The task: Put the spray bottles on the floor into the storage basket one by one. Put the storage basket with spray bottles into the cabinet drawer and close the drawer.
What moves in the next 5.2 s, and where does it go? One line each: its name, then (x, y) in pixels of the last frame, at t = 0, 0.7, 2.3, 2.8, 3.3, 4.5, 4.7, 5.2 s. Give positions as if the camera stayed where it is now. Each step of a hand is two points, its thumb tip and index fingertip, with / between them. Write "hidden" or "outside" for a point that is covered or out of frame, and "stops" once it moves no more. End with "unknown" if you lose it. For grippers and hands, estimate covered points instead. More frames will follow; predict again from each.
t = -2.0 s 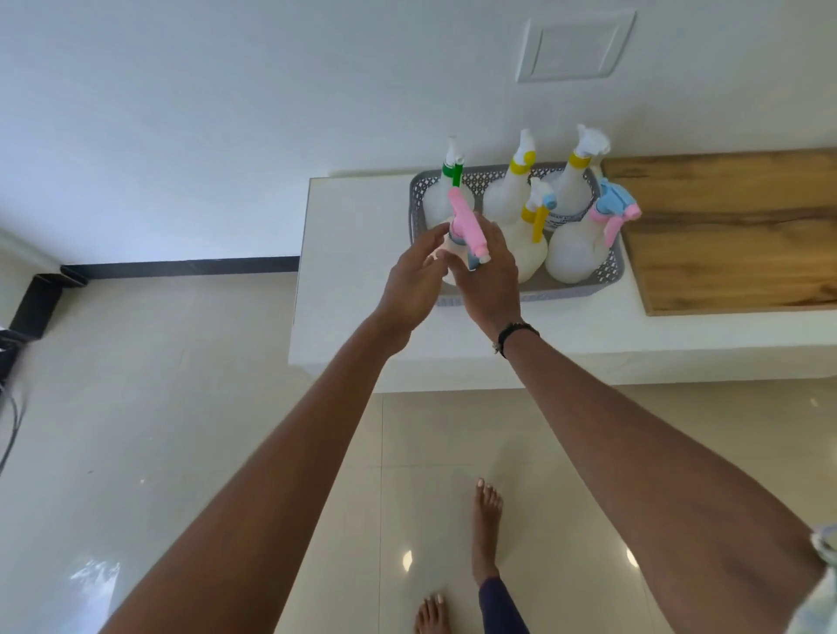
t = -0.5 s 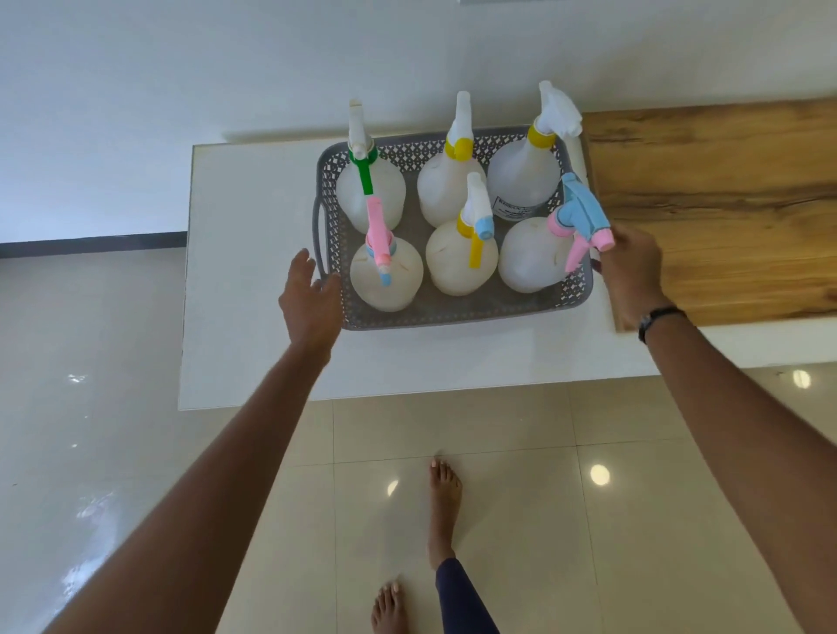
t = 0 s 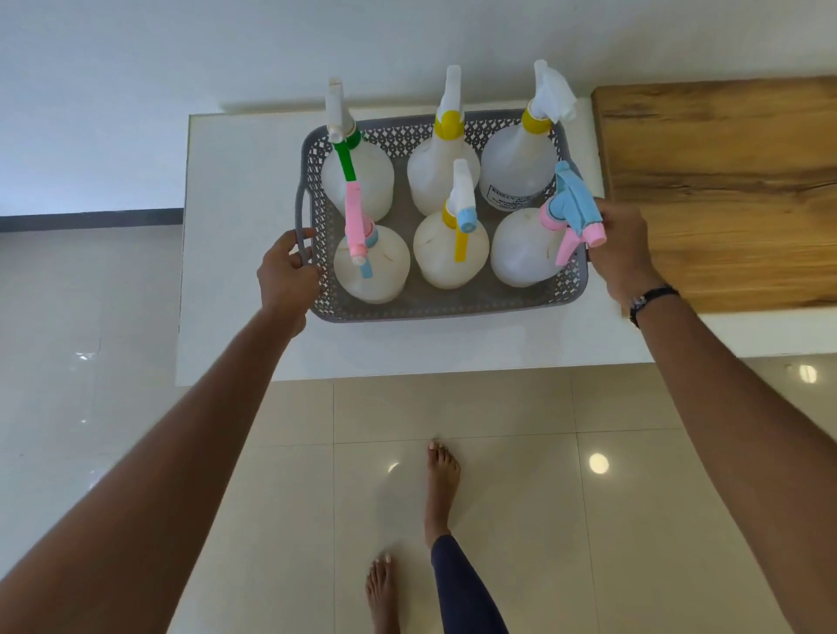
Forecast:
spray bottle with pink head and blue trigger: (369, 258) (325, 312) (333, 307) stops
gray perforated storage basket: (442, 220) (400, 273) (409, 318) stops
white cabinet drawer: (410, 394) (410, 394) (407, 392) (405, 390) (411, 401) (413, 463) (411, 466) (413, 480)
left hand: (310, 275)/(316, 234) (267, 324)/(267, 283) unknown
right hand: (578, 220)/(563, 216) (534, 278)/(519, 269) (358, 384)/(349, 381) (356, 386)/(351, 382) (362, 430)/(367, 404) (412, 569)/(416, 556) (412, 581)/(416, 567) (407, 597)/(416, 552)

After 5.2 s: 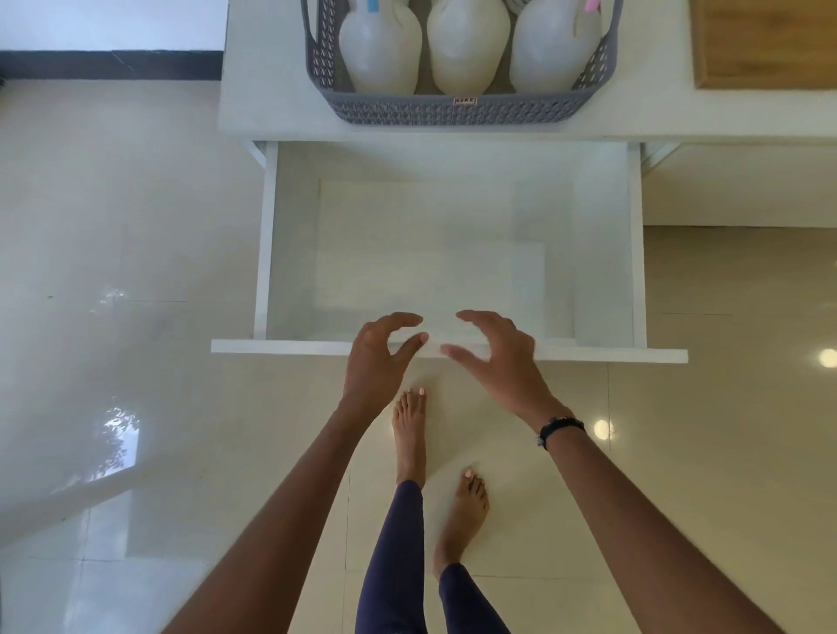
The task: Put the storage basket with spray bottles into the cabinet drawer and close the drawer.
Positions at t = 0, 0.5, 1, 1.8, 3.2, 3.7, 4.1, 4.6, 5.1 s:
spray bottle with pink head and blue trigger: (381, 43) (381, 43) (380, 44) (367, 250) (388, 277) (399, 273) stops
gray perforated storage basket: (460, 65) (460, 65) (456, 10) (473, 216) (453, 251) (453, 249) (451, 245) stops
left hand: (421, 331)/(421, 318) (309, 67)/(301, 57) (311, 37)/(319, 11) (300, 239)/(307, 213) (339, 273)/(347, 259) (356, 273)/(362, 259) (361, 274)/(364, 260) (361, 274)/(347, 259) (450, 344)/(458, 325)
right hand: (446, 347)/(455, 318) (631, 47)/(628, 42) (623, 22)/(606, 45) (672, 254)/(636, 247) (555, 277)/(547, 277) (541, 275)/(537, 271) (533, 271)/(530, 266) (557, 280)/(562, 268) (474, 336)/(473, 321)

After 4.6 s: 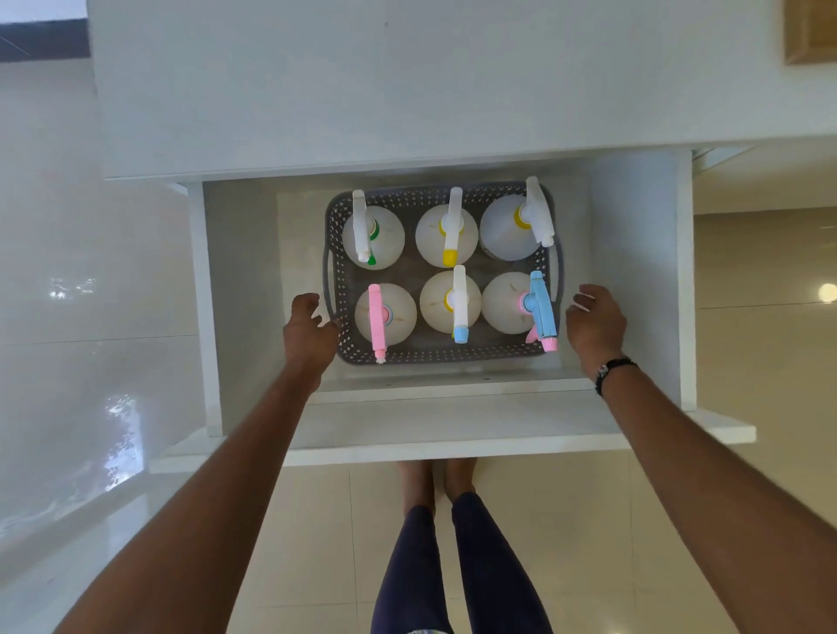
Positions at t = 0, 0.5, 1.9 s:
white cabinet drawer: (447, 311) (448, 313) (445, 232)
left hand: (337, 321)/(318, 300) (456, 454)/(465, 424) (434, 278)/(438, 269)
right hand: (577, 310)/(582, 292) (486, 439)/(483, 414) (470, 272)/(470, 257)

